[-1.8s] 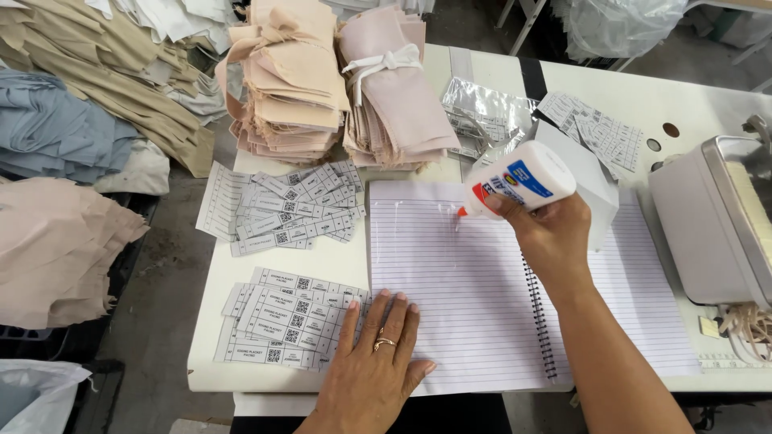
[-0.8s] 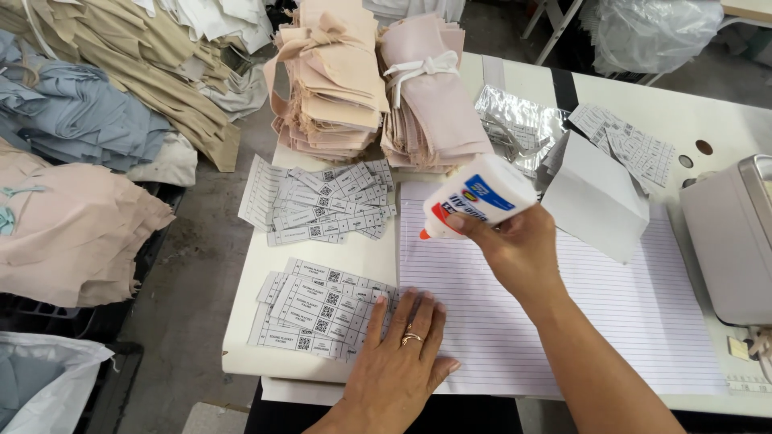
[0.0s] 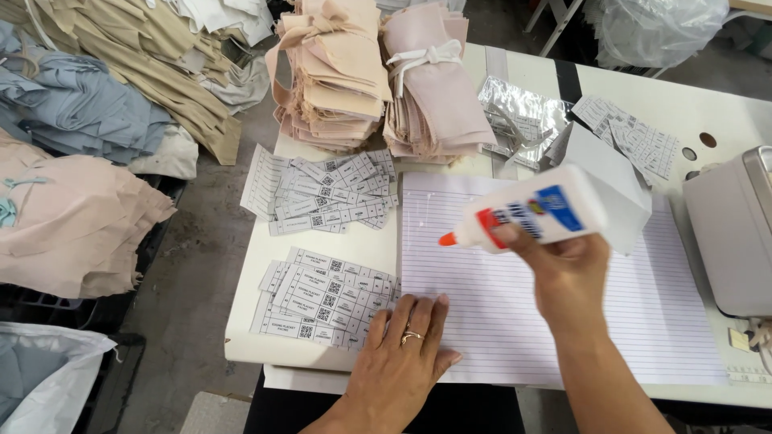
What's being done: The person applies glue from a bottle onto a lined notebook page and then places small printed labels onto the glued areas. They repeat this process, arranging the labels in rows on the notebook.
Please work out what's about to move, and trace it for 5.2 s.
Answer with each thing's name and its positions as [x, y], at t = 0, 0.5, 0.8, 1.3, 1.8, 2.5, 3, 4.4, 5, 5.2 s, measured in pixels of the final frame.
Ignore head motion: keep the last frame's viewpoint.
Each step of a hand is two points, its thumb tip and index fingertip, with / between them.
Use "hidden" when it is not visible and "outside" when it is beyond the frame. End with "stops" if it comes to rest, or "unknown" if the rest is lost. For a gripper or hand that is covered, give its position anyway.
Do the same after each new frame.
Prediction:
white glue bottle with orange tip: [531, 213] [591, 265] [593, 277] [478, 242] [465, 278] [485, 260] [473, 346] [574, 254] [567, 359] [587, 287]
left hand: [461, 351]/[441, 298] [452, 386]/[440, 340] [450, 387]/[438, 344] [415, 389]/[428, 365] [406, 382]/[414, 374] [399, 381]/[407, 379] [399, 383]/[406, 378] [406, 382]/[411, 380] stops
right hand: [502, 233]/[524, 206] [582, 271]/[594, 246] [591, 281]/[595, 265] [449, 262]/[468, 245] [445, 303]/[469, 271] [465, 273]/[489, 257] [454, 372]/[461, 330] [535, 267]/[558, 256] [528, 378]/[541, 350] [552, 306]/[568, 293]

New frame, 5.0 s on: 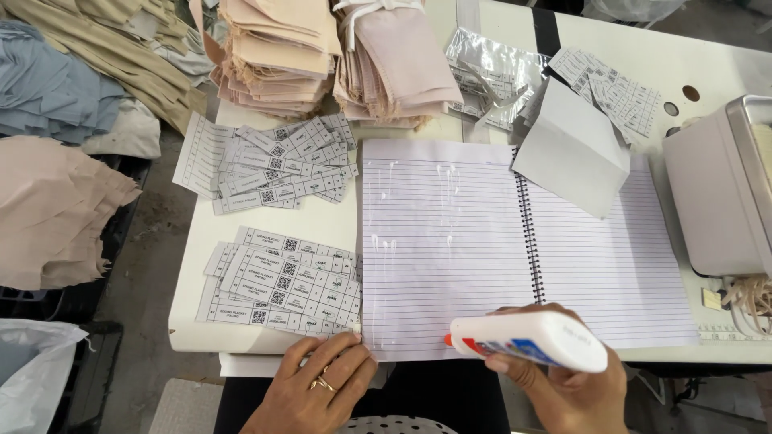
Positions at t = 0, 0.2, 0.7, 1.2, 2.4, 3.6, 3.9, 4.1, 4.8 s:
white glue bottle with orange tip: [526, 339] [548, 260] [546, 316] [549, 232] [636, 235] [634, 218] stops
left hand: [365, 362]/[371, 360] [369, 365]/[374, 362] [367, 361]/[373, 359] [369, 363]/[375, 360] [371, 359]/[374, 369] [312, 308]/[293, 245] [275, 295]/[271, 256] [223, 291]/[223, 254] [231, 300]/[207, 258]
right hand: [493, 356]/[508, 326] [519, 279]/[537, 264] [517, 338]/[544, 297] [515, 247]/[537, 232] [667, 206]/[686, 190] [493, 169]/[492, 160] [485, 176]/[482, 166] [425, 214]/[414, 201] [316, 265]/[311, 228]

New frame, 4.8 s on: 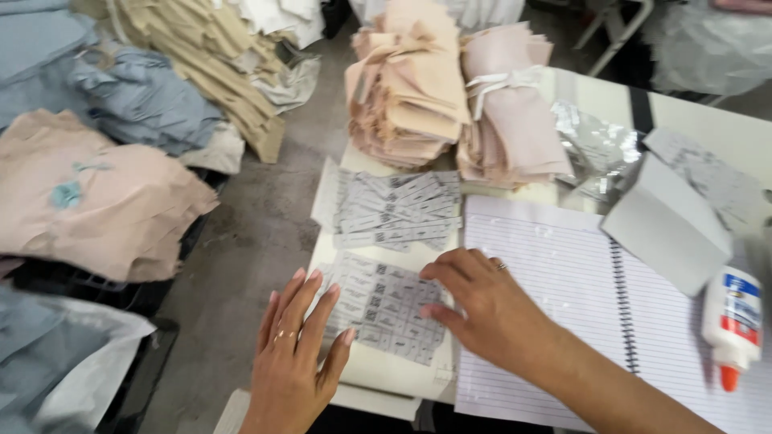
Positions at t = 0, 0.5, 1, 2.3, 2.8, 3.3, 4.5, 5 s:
printed paper label strip with QR code: hidden hidden [589, 252] [550, 293] [551, 286] [526, 224] [522, 218] [522, 217]
left hand: [350, 331]/[339, 290] [403, 329]/[405, 302] [541, 345]/[558, 298] [506, 283]/[503, 275] [498, 276]/[498, 276] [476, 214]/[478, 209] [470, 213]/[473, 203] [472, 213]/[474, 202]
right hand: [424, 309]/[423, 274] [585, 198]/[571, 188] [617, 305]/[614, 293] [615, 314]/[599, 303] [615, 300]/[600, 290] [584, 234]/[578, 227] [573, 230]/[571, 222] [575, 225]/[575, 218]

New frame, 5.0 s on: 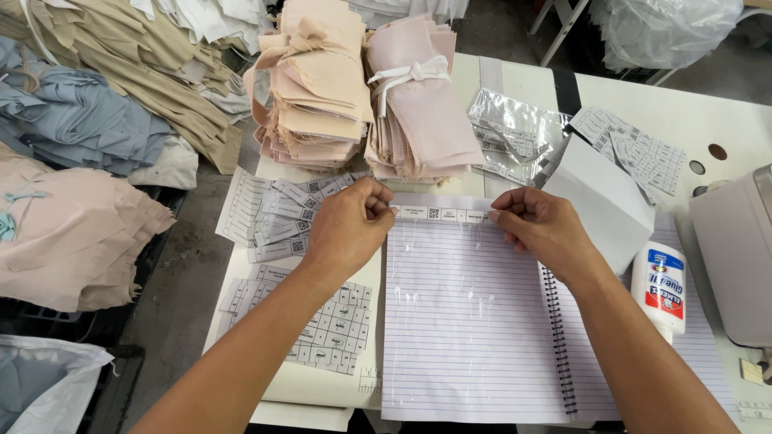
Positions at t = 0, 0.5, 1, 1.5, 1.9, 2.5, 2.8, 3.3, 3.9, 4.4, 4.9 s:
white glue bottle with orange tip: [660, 292] [660, 292] [657, 295] [694, 283] [568, 181] [546, 179] [547, 176] [548, 210] [550, 202] [555, 231] [552, 186]
printed paper label strip with QR code: [442, 215] [452, 235] [495, 403] [433, 421] [401, 402] stops
left hand: [388, 216]/[390, 204] [389, 229]/[395, 226] outside/[453, 395] [399, 389]/[400, 407] [370, 387]/[375, 389] [363, 383]/[368, 382] stops
right hand: [496, 218]/[497, 210] [517, 243]/[516, 231] [636, 287]/[706, 265] [694, 296]/[674, 245] [537, 197]/[560, 175] [510, 199]/[546, 173] [509, 198]/[546, 169] [515, 233]/[551, 195] [514, 226]/[550, 191] [520, 258]/[559, 216] [517, 207]/[555, 177]

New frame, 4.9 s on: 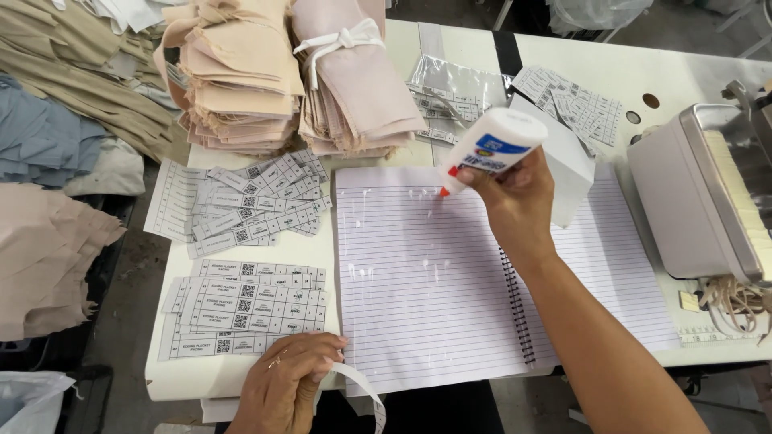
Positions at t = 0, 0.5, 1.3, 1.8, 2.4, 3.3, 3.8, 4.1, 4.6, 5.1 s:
white glue bottle with orange tip: [491, 148] [516, 253] [520, 255] [566, 309] [592, 243] stops
printed paper label strip with QR code: [357, 377] [361, 378] [363, 381] [362, 382] [404, 334] [405, 202] [396, 192] stops
left hand: [319, 367]/[325, 366] [321, 367]/[325, 367] [321, 369]/[328, 367] [319, 370]/[327, 370] [343, 331]/[350, 326] [347, 207]/[350, 199] [336, 193]/[340, 190] [337, 192]/[340, 191] [336, 195]/[339, 194] [338, 197]/[341, 197]
right hand: [461, 173]/[496, 139] [481, 281]/[521, 252] [481, 278]/[507, 248] [537, 331]/[544, 314] [595, 236]/[613, 214] [461, 201]/[460, 191] [453, 193]/[453, 186] [451, 191]/[454, 184] [447, 190]/[452, 182] [443, 194]/[452, 183]

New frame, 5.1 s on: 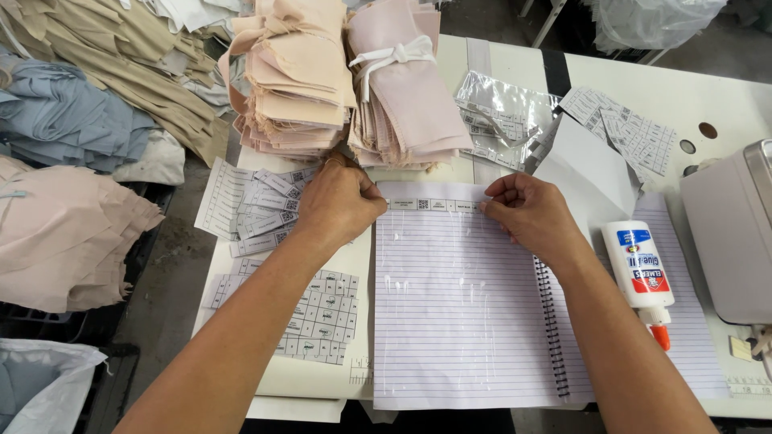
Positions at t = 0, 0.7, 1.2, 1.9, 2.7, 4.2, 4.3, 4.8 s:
printed paper label strip with QR code: hidden hidden hidden hidden hidden [441, 278] [446, 284] [464, 280]
left hand: [377, 206]/[379, 205] [371, 209]/[391, 194] [374, 229]/[414, 188] [380, 227]/[413, 187] [371, 219]/[400, 177] [423, 266]/[436, 241] [429, 271]/[445, 245] [435, 278]/[452, 237]
right hand: [482, 211]/[491, 200] [529, 219]/[497, 200] [494, 223]/[457, 204] [505, 228]/[472, 209] [514, 226]/[481, 210] [543, 261]/[520, 246] [550, 259]/[518, 244] [494, 288]/[481, 277]

